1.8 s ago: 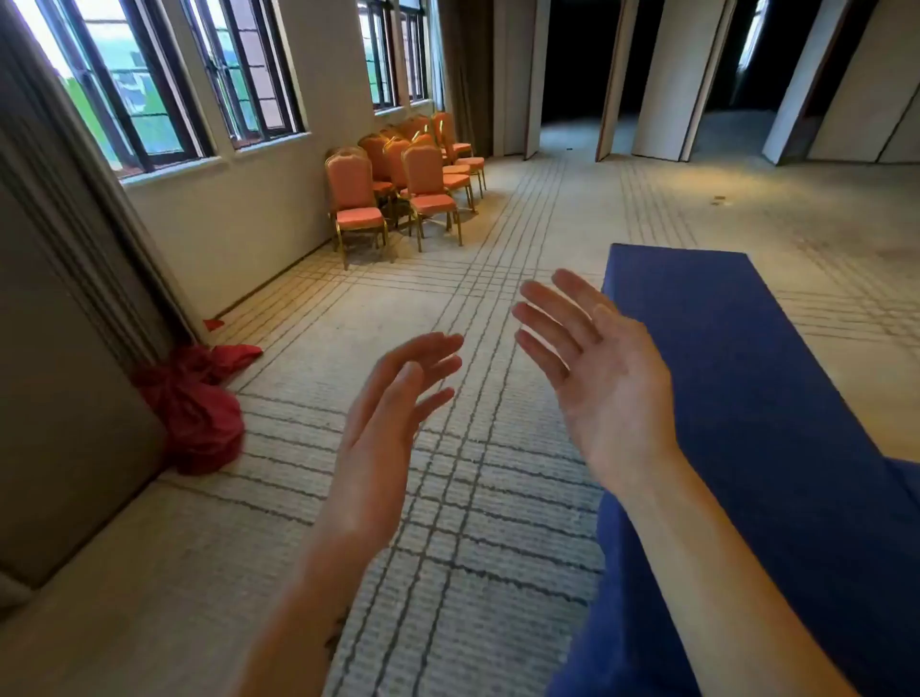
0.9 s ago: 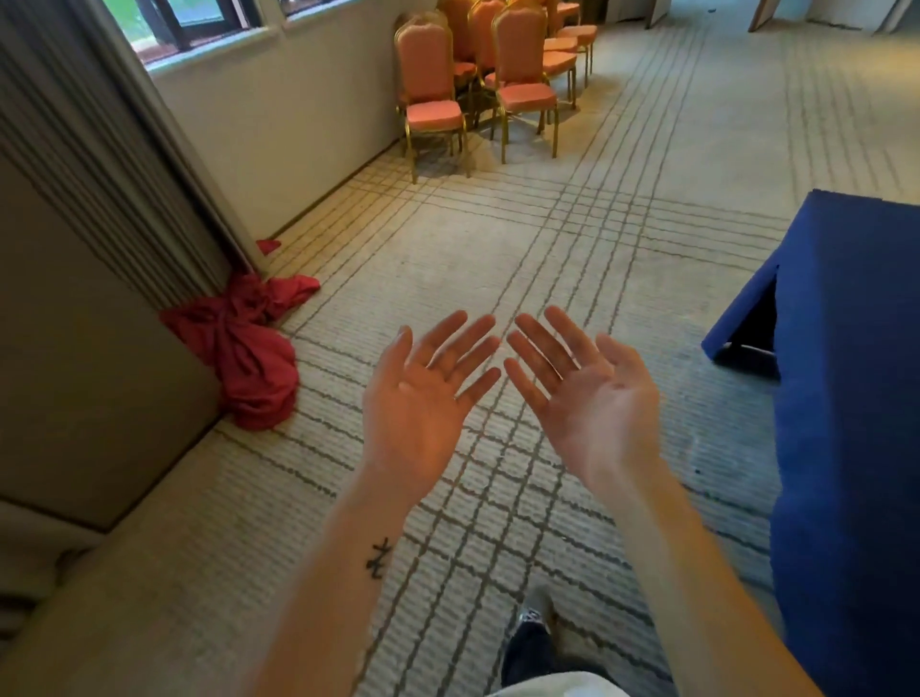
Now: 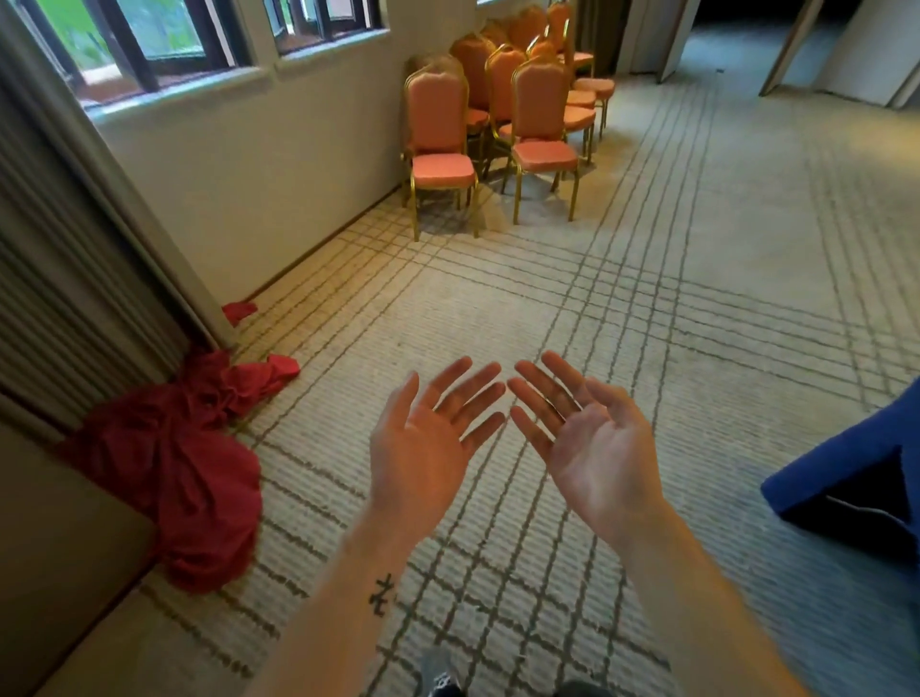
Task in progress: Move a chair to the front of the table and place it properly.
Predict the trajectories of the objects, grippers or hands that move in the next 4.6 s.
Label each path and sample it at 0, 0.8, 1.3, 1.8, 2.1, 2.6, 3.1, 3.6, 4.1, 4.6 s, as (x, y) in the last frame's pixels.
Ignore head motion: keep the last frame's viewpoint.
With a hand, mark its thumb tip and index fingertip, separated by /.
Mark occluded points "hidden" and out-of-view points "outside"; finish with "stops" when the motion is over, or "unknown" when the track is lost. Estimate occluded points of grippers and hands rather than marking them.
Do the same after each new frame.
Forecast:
left hand: (423, 372)/(477, 364) (454, 160)/(483, 165) (425, 125)/(449, 129) (393, 87)/(414, 90) (397, 73)/(413, 79) (380, 58)/(395, 62) (361, 41)/(375, 45) (375, 37)/(387, 42) (392, 31)/(402, 35) (411, 46)/(419, 52)
right hand: (585, 378)/(542, 359) (535, 162)/(511, 162) (485, 126)/(468, 129) (447, 85)/(435, 89) (445, 78)/(432, 81) (423, 59)/(413, 62) (398, 43)/(390, 45) (405, 41)/(399, 42) (418, 37)/(413, 38) (427, 56)/(428, 62)

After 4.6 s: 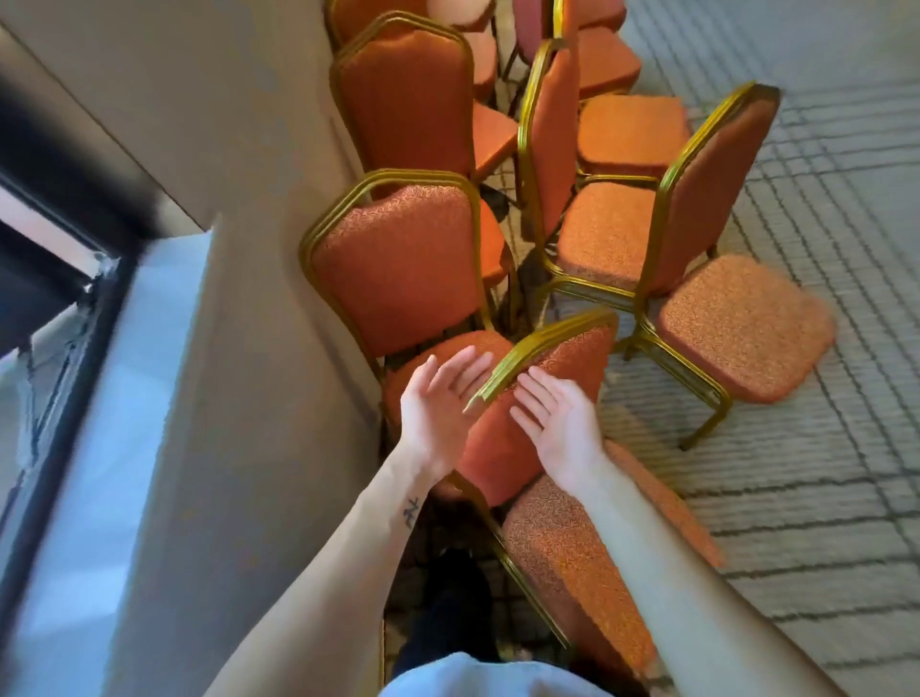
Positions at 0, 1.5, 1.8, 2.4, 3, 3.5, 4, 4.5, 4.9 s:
orange banquet chair with gold frame: (535, 481) (535, 481) (674, 620) (687, 629) (724, 625) (742, 629) (762, 682) outside (816, 690)
left hand: (440, 360)/(479, 355) (872, 608)/outside outside outside outside outside outside outside outside
right hand: (548, 379)/(529, 370) (915, 679)/(884, 658) outside outside outside outside outside outside outside

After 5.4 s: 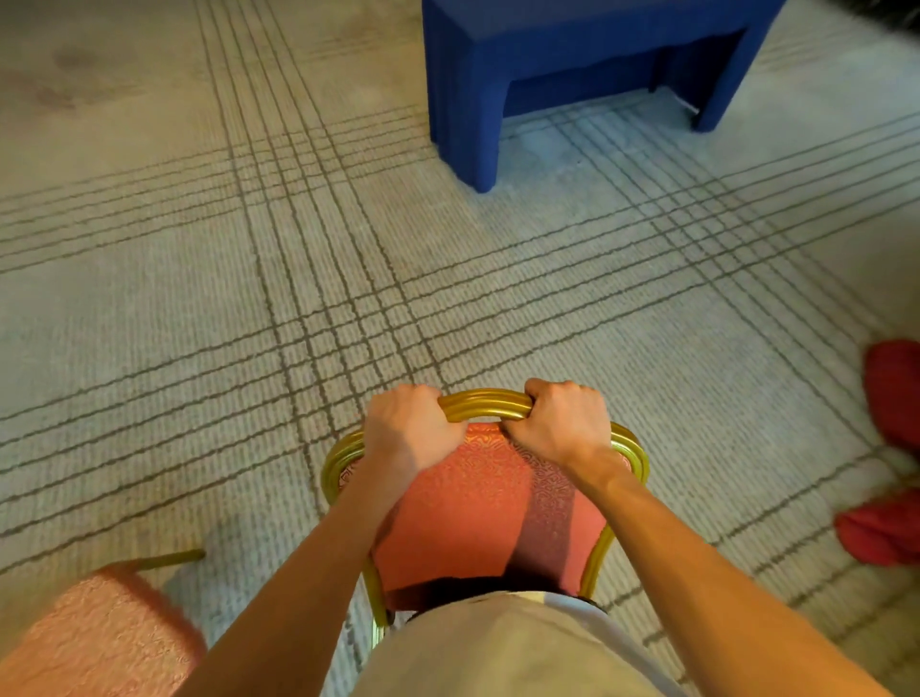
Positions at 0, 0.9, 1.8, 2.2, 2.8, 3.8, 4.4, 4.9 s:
orange banquet chair with gold frame: (486, 517) (550, 257) (554, 102) (574, 71) (608, 19) outside outside outside
left hand: (465, 410)/(435, 419) (537, 194)/(513, 192) (558, 54)/(533, 49) (576, 32)/(561, 18) outside outside outside outside
right hand: (507, 410)/(534, 415) (579, 183)/(604, 196) (584, 52)/(602, 61) (601, 39)/(619, 34) outside outside outside outside

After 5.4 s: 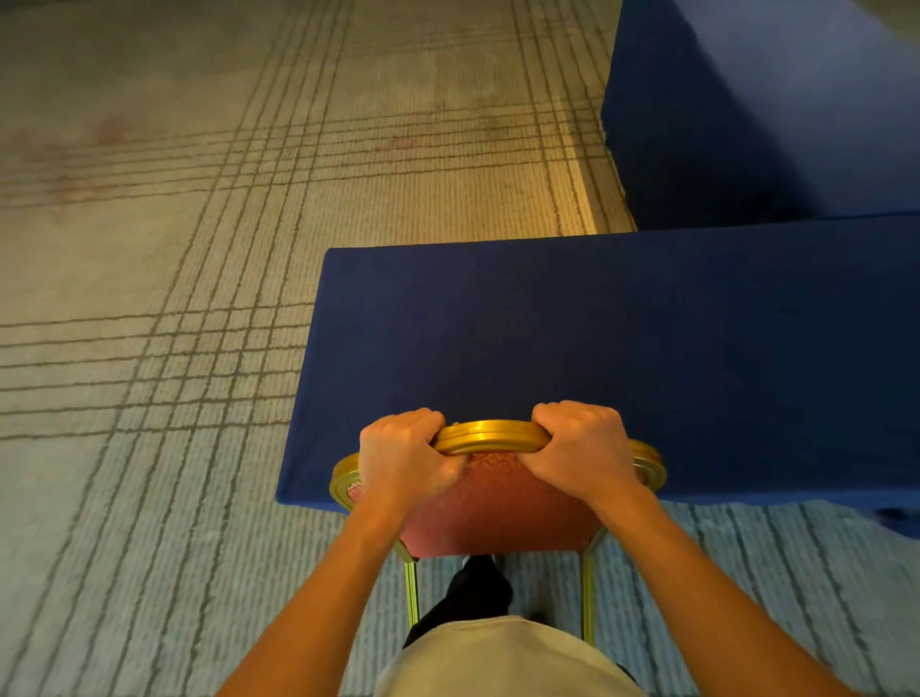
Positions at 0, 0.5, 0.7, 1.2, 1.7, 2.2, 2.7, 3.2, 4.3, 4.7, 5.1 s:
orange banquet chair with gold frame: (496, 506) (500, 544) (501, 582) outside outside outside outside outside (497, 599) (497, 533) (496, 512)
left hand: (449, 444)/(429, 454) (453, 464)/(429, 479) (454, 502)/(431, 517) (472, 626)/(447, 628) outside outside outside outside (452, 629)/(479, 628) (443, 533)/(467, 532) (437, 507)/(459, 506)
right hand: (522, 434)/(550, 444) (515, 462)/(546, 469) (511, 496)/(543, 500) (502, 643)/(520, 613) outside outside outside outside (545, 640)/(542, 617) (531, 543)/(527, 531) (525, 515)/(529, 497)

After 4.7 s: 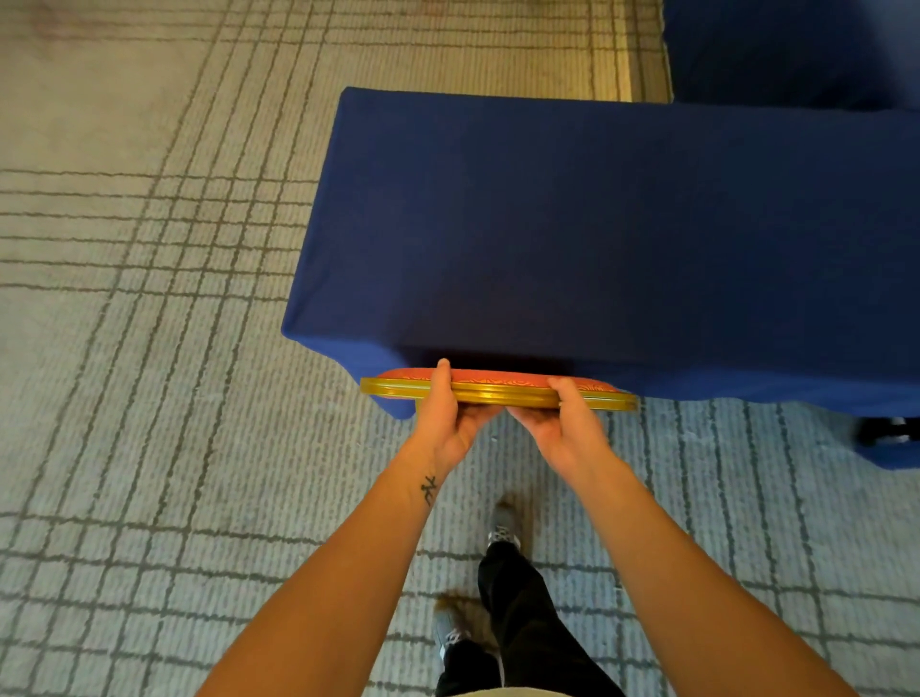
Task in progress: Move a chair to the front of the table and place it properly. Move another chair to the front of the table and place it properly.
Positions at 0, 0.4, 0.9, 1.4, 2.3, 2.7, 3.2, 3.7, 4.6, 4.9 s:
orange banquet chair with gold frame: (500, 385) (499, 374) (529, 349) stops
left hand: (451, 362)/(473, 370) (446, 339)/(468, 348) (366, 375)/(393, 377) outside/(8, 520) outside outside outside unknown
right hand: (537, 381)/(533, 375) (535, 354)/(540, 344) (464, 372)/(440, 385) (66, 469)/(51, 485) outside outside outside unknown

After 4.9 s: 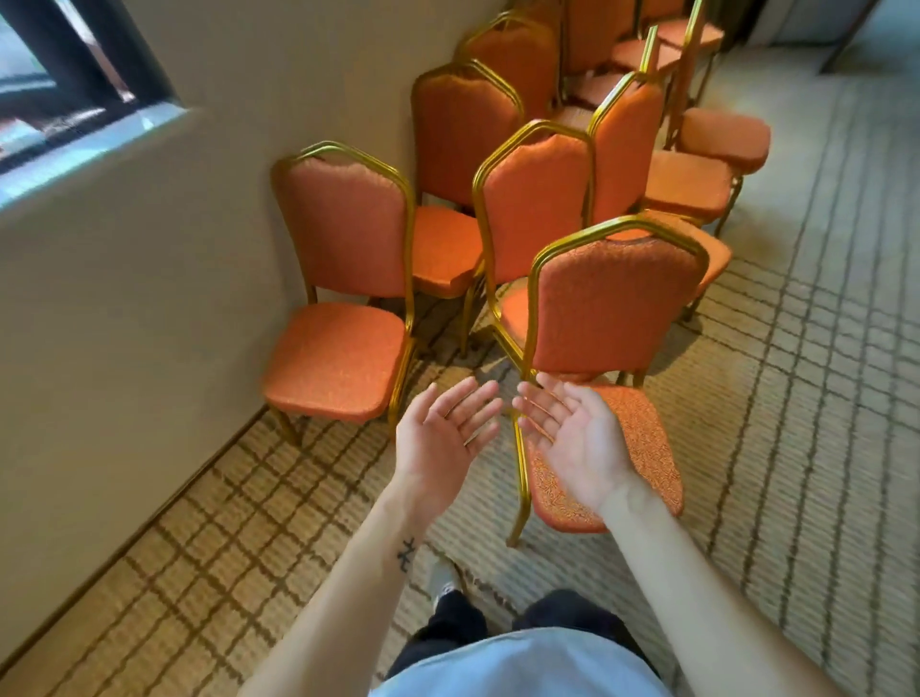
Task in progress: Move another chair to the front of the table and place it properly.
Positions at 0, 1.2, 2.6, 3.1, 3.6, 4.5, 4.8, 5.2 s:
orange banquet chair with gold frame: (601, 374) (601, 374) (589, 429) (604, 472) (619, 491) (666, 549) (670, 584) (666, 614)
left hand: (439, 390)/(477, 387) (606, 209)/(620, 220) (708, 259)/(707, 272) (758, 324)/(775, 357) (785, 408)/(815, 424) (909, 482)/(916, 472) outside/(918, 524) outside
right hand: (563, 388)/(535, 381) (633, 229)/(621, 229) (671, 251)/(686, 262) (735, 334)/(752, 348) (775, 388)/(777, 383) (898, 468)/(897, 480) (914, 535)/outside outside

